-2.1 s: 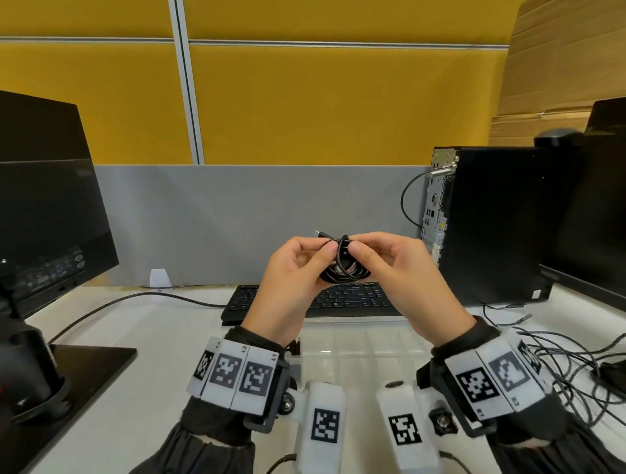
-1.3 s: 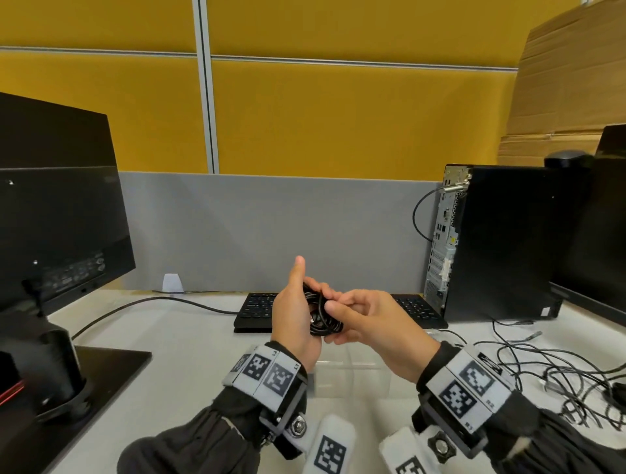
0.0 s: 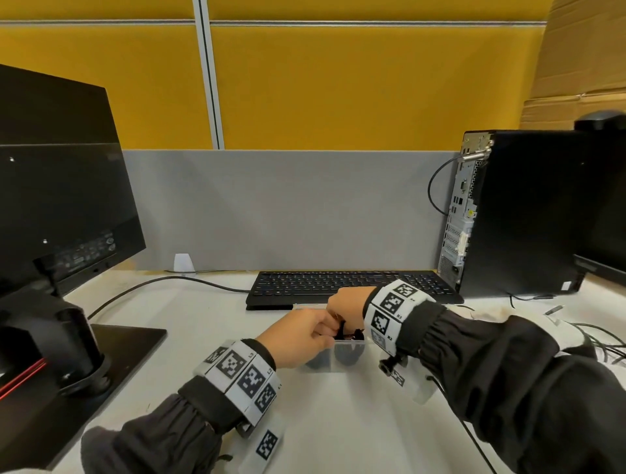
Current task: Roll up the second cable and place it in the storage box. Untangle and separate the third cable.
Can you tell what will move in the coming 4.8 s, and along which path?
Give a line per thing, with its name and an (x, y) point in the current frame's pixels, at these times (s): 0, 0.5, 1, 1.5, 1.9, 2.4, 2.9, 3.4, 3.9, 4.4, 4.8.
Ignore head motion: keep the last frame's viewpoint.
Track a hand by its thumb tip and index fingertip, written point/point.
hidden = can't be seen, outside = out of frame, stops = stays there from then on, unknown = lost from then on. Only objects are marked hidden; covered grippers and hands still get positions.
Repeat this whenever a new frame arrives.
coiled black cable: (346, 337) (348, 339) (349, 352) (350, 352) (351, 352) hidden hidden hidden (348, 348) stops
long black USB cable: hidden hidden hidden hidden hidden (528, 352) (551, 302) (570, 179) (516, 217) (453, 248) (511, 208)
left hand: (333, 334)/(341, 323) (348, 357)/(334, 355) (349, 353)/(342, 352) (353, 350)/(347, 352) (351, 362)/(342, 340) (385, 348)/(371, 334) (456, 314)/(427, 274) (487, 252)/(458, 280) (333, 233)/(313, 262) (445, 217)/(436, 255) (360, 260)/(336, 285)
right hand: (341, 327)/(338, 326) (340, 324)/(342, 317) (342, 335)/(336, 323) (343, 329)/(343, 328) (428, 298)/(430, 302) (533, 371)/(516, 327) (537, 240)/(528, 264) outside outside (436, 267)/(409, 264) outside

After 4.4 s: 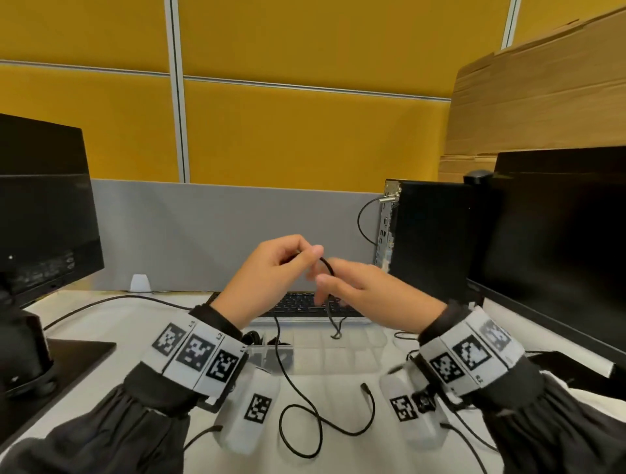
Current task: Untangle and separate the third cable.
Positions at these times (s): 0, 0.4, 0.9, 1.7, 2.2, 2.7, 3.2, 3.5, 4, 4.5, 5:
long black USB cable: (326, 265) (377, 240) (295, 282) (346, 245) (299, 255) (319, 231) (291, 274) (296, 259) (305, 269) (272, 251) (282, 244)
left hand: (319, 244)/(314, 270) (277, 276)/(257, 294) (305, 257)/(297, 271) (268, 260)/(261, 279) (274, 256)/(284, 257) (301, 246)/(324, 251) (281, 265)/(283, 282) (293, 242)/(311, 258) (309, 271)/(297, 303) (180, 212)/(184, 239) (252, 231)/(253, 260)
right hand: (313, 278)/(303, 277) (478, 208)/(474, 225) (308, 263)/(311, 289) (429, 237)/(418, 249) (319, 251)/(321, 212) (334, 237)/(322, 242) (300, 267)/(299, 285) (296, 282)/(280, 285) (314, 258)/(312, 273) (368, 314)/(376, 341) (294, 278)/(294, 235)

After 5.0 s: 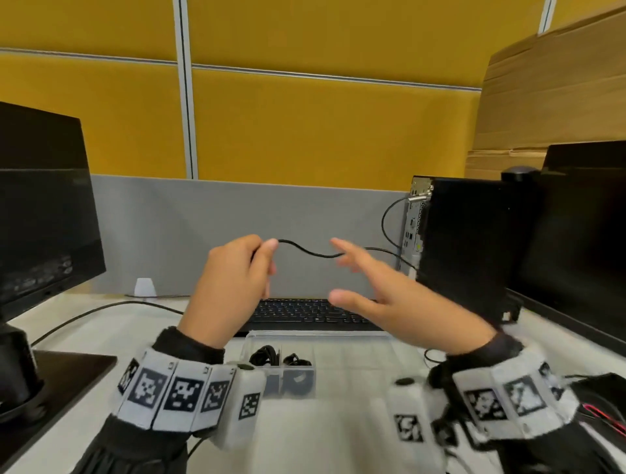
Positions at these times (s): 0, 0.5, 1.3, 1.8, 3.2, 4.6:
long black USB cable: (308, 251) (288, 251) (320, 265) (302, 277) (305, 264) (322, 241)
left hand: (273, 236)/(273, 270) (279, 221)/(304, 248) (320, 252)/(340, 284) (300, 240)/(325, 273) (301, 230)/(317, 266) (262, 245)/(254, 279)
right hand: (326, 295)/(322, 241) (302, 258)/(293, 262) (334, 255)/(322, 256) (317, 291)/(314, 305) (321, 262)/(321, 271) (416, 249)/(419, 269)

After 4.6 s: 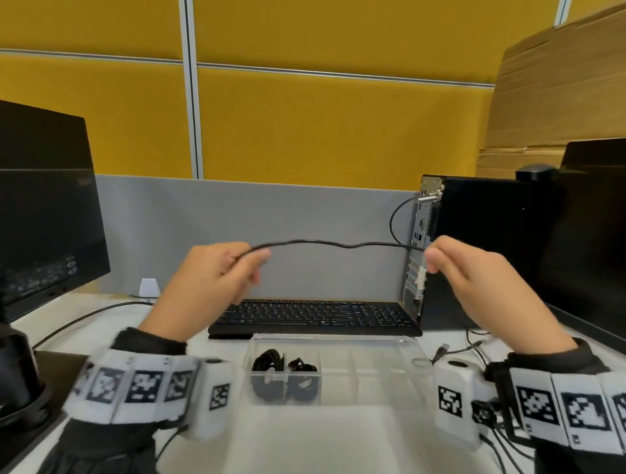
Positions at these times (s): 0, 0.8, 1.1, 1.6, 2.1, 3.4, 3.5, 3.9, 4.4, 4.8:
long black USB cable: (328, 243) (294, 276) (294, 249) (313, 262) (304, 246) (317, 256) (307, 255) (284, 242) (253, 229) (328, 288)
left hand: (266, 247)/(257, 282) (306, 266)/(296, 315) (279, 229)/(326, 245) (317, 249)/(334, 280) (288, 227)/(331, 246) (324, 237)/(324, 284) (311, 232)/(318, 278) (284, 234)/(284, 277) (227, 196)/(284, 214) (324, 253)/(342, 300)
right hand: (428, 252)/(431, 274) (310, 279)/(300, 258) (311, 285)/(307, 300) (355, 250)/(356, 268) (332, 299)/(319, 312) (352, 257)/(329, 255) (383, 227)/(348, 245) (353, 266)/(342, 290) (288, 338)/(280, 344) (363, 250)/(356, 265)

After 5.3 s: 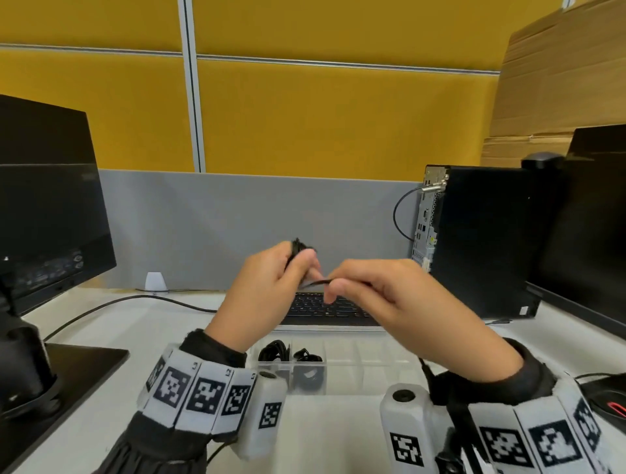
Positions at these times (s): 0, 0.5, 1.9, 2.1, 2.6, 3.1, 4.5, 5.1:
long black USB cable: (302, 258) (294, 240) (335, 276) (332, 286) (327, 268) (336, 250) (324, 251) (326, 261)
left hand: (313, 246)/(322, 275) (286, 214)/(316, 235) (317, 234)/(330, 305) (319, 241)/(328, 306) (310, 223)/(315, 239) (327, 241)/(346, 251) (331, 243)/(342, 230) (326, 242)/(340, 219)
right hand: (327, 279)/(322, 300) (324, 294)/(322, 317) (320, 292)/(330, 269) (322, 298)/(329, 275) (320, 260)/(337, 266) (348, 236)/(340, 259) (371, 233)/(357, 229) (339, 235)/(339, 244)

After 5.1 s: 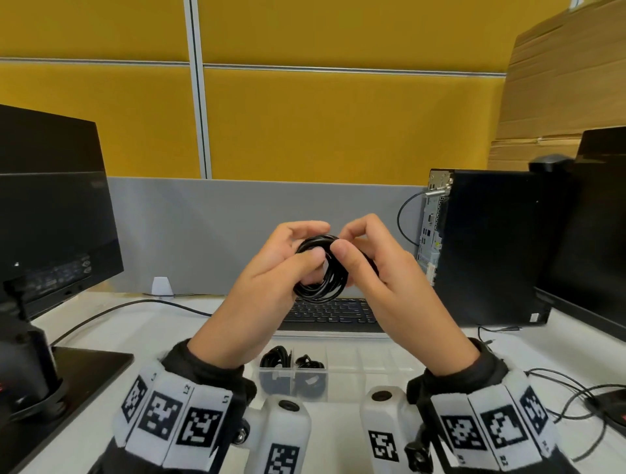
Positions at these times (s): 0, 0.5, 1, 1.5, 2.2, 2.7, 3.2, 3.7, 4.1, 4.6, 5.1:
long black USB cable: (322, 268) (336, 265) (342, 277) (329, 275) (318, 270) (319, 275) (298, 266) (299, 267) (303, 258) (285, 245) (315, 257)
left hand: (322, 249)/(336, 226) (321, 236)/(345, 228) (331, 246)/(345, 220) (317, 239)/(327, 220) (314, 242)/(329, 235) (316, 254)/(327, 241) (302, 250)/(308, 238) (306, 248)/(310, 233) (309, 242)/(315, 228) (279, 218)/(290, 214) (312, 225)/(317, 214)
right hand: (334, 242)/(336, 250) (384, 214)/(371, 209) (357, 238)/(340, 232) (347, 249)/(331, 244) (331, 262)/(316, 254) (316, 272)/(309, 263) (322, 272)/(315, 267) (317, 284)/(295, 260) (307, 270)/(306, 279) (337, 253)/(321, 268) (355, 240)/(338, 241)

